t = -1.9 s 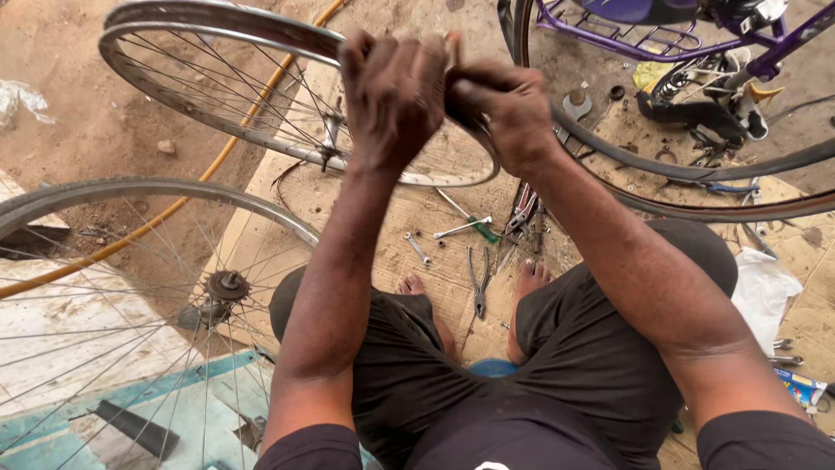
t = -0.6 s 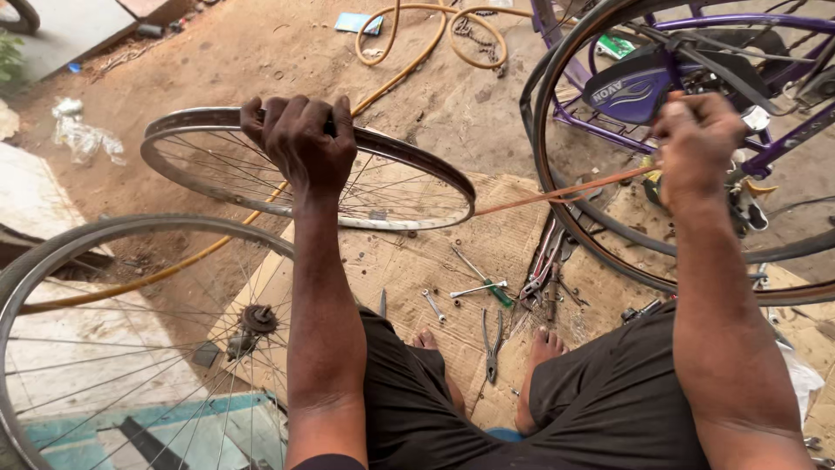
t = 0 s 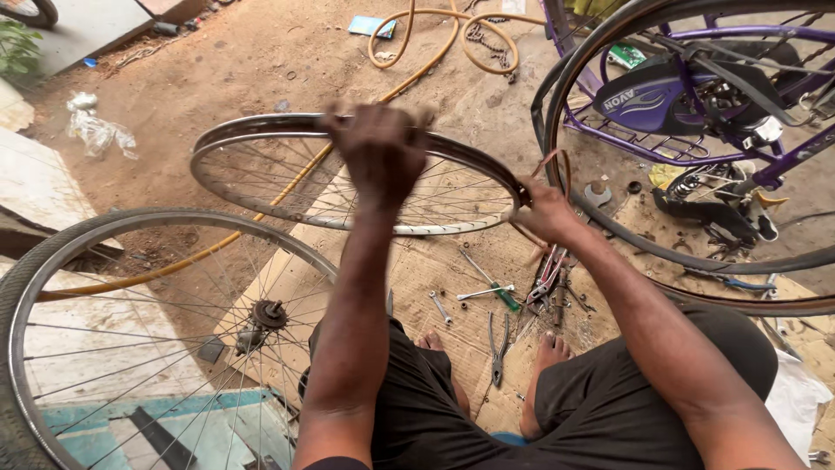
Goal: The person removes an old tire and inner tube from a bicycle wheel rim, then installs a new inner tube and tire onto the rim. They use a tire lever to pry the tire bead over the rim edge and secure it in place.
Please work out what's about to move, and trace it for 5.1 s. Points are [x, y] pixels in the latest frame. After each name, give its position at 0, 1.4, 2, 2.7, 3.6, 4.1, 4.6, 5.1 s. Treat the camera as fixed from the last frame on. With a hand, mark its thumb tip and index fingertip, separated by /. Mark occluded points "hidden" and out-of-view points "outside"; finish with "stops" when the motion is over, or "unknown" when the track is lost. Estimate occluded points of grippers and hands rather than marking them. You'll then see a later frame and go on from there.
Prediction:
bare spoked bicycle wheel without tire: [359, 176] [408, 216] [394, 195] [409, 189] [398, 193] [385, 218] [387, 226] [371, 217]
thin reddish-brown rim tape: [548, 183] [564, 274] [539, 269] [522, 285] [669, 206] [725, 242] hidden hidden
left hand: [427, 108]/[408, 135] [488, 166]/[466, 184] [445, 140]/[428, 161] [530, 197]/[508, 217] [434, 121]/[421, 144] [345, 134]/[344, 169] [392, 149]/[378, 171] [375, 147]/[357, 171]
right hand: [506, 221]/[519, 185] [582, 246]/[567, 228] [525, 222]/[516, 228] [514, 271]/[516, 270] [800, 165]/[802, 173] [745, 185]/[751, 182] [545, 148]/[538, 131] [533, 105]/[481, 97]

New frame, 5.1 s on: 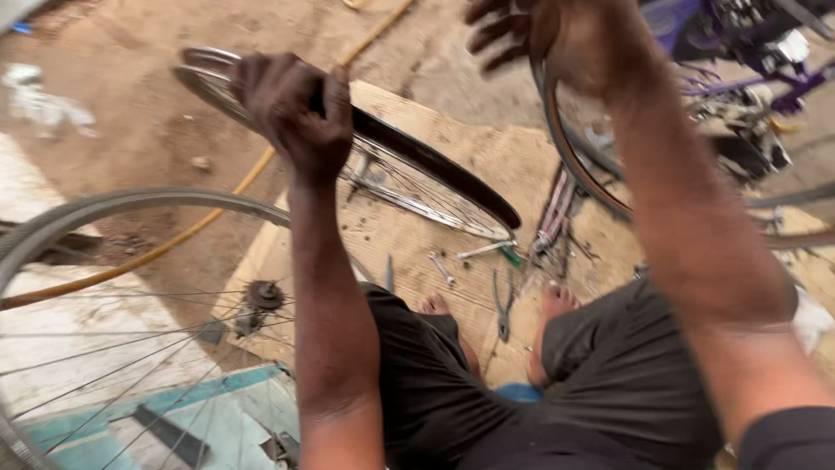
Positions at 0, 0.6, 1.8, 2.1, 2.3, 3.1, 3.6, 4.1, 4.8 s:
bare spoked bicycle wheel without tire: [350, 154] [400, 76] [361, 126] [380, 132] [391, 136] [377, 130] [355, 104] [397, 102] [370, 95]
green-handled screwdriver: [506, 251] [504, 223] outside outside [592, 203] [650, 189] [688, 180] [627, 198] [556, 220]
left hand: [343, 67]/[325, 99] outside/[419, 10] outside/[296, 36] outside/[356, 40] outside/[329, 26] outside/[363, 36] [431, 13]/[426, 49] outside/[368, 31] [499, 16]/[459, 55]
right hand: outside [521, 217]/[523, 212] outside [832, 108]/[792, 135] [580, 230]/[577, 246] outside [650, 191]/[644, 196] outside [551, 226]/[551, 230]

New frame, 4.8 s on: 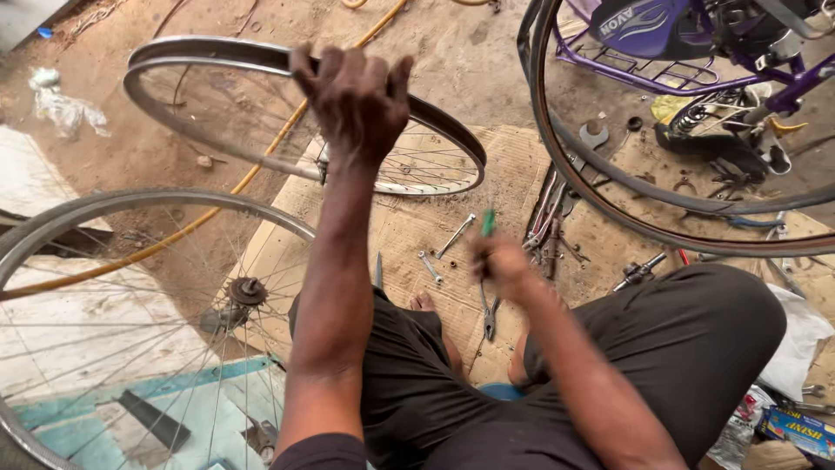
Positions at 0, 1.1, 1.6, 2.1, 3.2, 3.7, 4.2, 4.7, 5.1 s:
bare spoked bicycle wheel without tire: [308, 124] [271, 120] [279, 139] [339, 146] [335, 204] [389, 206] [429, 177] [426, 162] [418, 188]
green-handled screwdriver: [489, 222] [666, 181] [581, 199] [755, 216] [518, 293] stops
left hand: [406, 62]/[383, 89] [277, 38]/[271, 60] [256, 59]/[269, 85] [266, 50]/[280, 75] [286, 98]/[284, 117] [417, 202]/[395, 202] [404, 167]/[384, 110] [390, 184]/[394, 176] [394, 192]/[396, 186]
right hand: [478, 227]/[479, 231] [560, 170]/[567, 172] [529, 195]/[529, 199] [667, 206]/[656, 220] [558, 254]/[526, 275] [452, 203]/[459, 192] [420, 198]/[424, 188] [435, 146]/[430, 152] [421, 171]/[421, 178]

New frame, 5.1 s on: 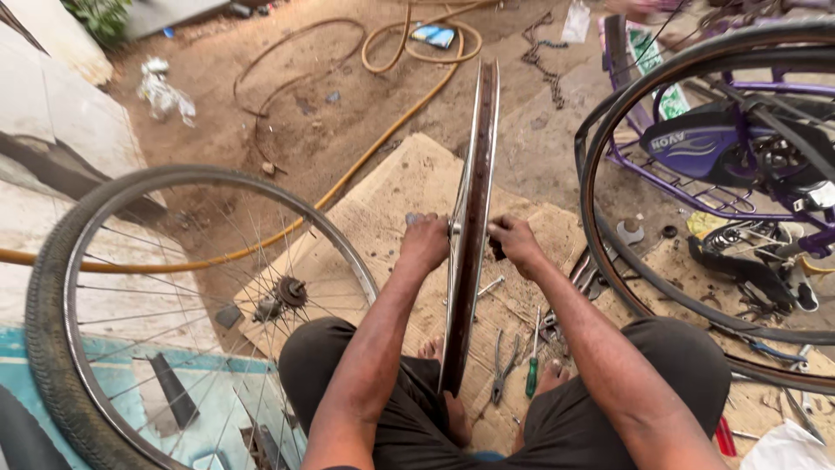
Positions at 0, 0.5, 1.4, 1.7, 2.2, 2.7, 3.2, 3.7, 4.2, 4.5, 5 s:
bare spoked bicycle wheel without tire: [470, 228] [466, 238] [474, 236] [476, 236] [480, 239] [481, 235] [477, 234] [492, 249] [488, 252] [494, 238] [491, 234]
left hand: [446, 227]/[448, 223] [435, 239]/[436, 246] [440, 233]/[439, 241] [445, 235]/[446, 239] [448, 233]/[448, 244] [448, 229]/[449, 242] [446, 266]/[444, 229] [470, 290]/[457, 234] [456, 227]/[453, 235] [457, 220]/[456, 214] [460, 217]/[460, 213]
right hand: [478, 214]/[475, 220] [475, 233]/[469, 236] [480, 221]/[480, 204] [479, 223]/[476, 216] [489, 213]/[480, 223] [493, 207]/[478, 213] [482, 221]/[481, 232] [478, 280]/[485, 232] [496, 216]/[490, 236] [503, 203]/[496, 213] [505, 209]/[505, 198]

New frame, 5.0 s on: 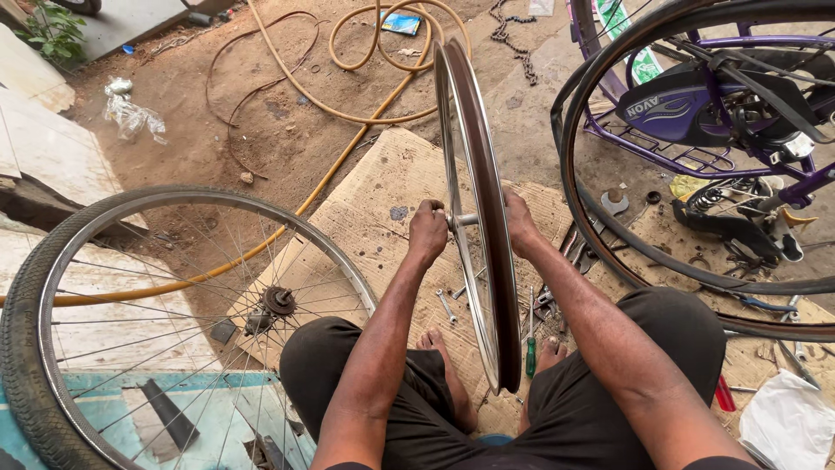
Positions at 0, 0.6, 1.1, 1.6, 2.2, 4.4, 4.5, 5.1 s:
bare spoked bicycle wheel without tire: [475, 218] [476, 219] [476, 222] [468, 209] [508, 191] [828, 213] stops
bicycle wheel with tire and sprocket: [222, 324] [222, 324] [222, 324] [222, 324] [222, 324] [205, 349] [205, 340] [208, 329]
left hand: [441, 205]/[442, 201] [441, 206]/[442, 203] [443, 206]/[442, 203] [450, 222]/[441, 201] [485, 229]/[472, 233] outside outside [26, 252]/outside
right hand: [485, 191]/[484, 180] [485, 192]/[483, 179] [487, 195]/[480, 192] [493, 171]/[493, 178] [597, 191]/[612, 172] [477, 220]/[479, 175] [479, 212]/[482, 174] [479, 206]/[480, 182]

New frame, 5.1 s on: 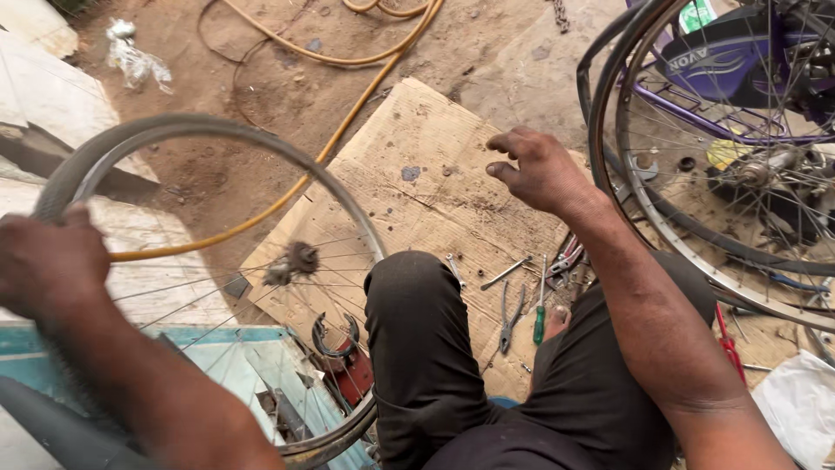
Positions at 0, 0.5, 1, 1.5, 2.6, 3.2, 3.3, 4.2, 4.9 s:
bicycle wheel with tire and sprocket: [241, 281] [362, 207] [415, 158] [431, 154] [494, 121] [520, 118] [526, 118] [533, 110] [519, 112]
left hand: [87, 210]/[45, 239] [448, 140]/[403, 134] [458, 99]/[406, 75] unknown
right hand: [489, 171]/[490, 148] [549, 134]/[563, 95] [611, 152]/[601, 139] [636, 151]/[631, 141] [563, 171]/[612, 98] [562, 151]/[596, 81] [571, 142]/[606, 79] [585, 119]/[626, 53] [559, 132]/[600, 55]

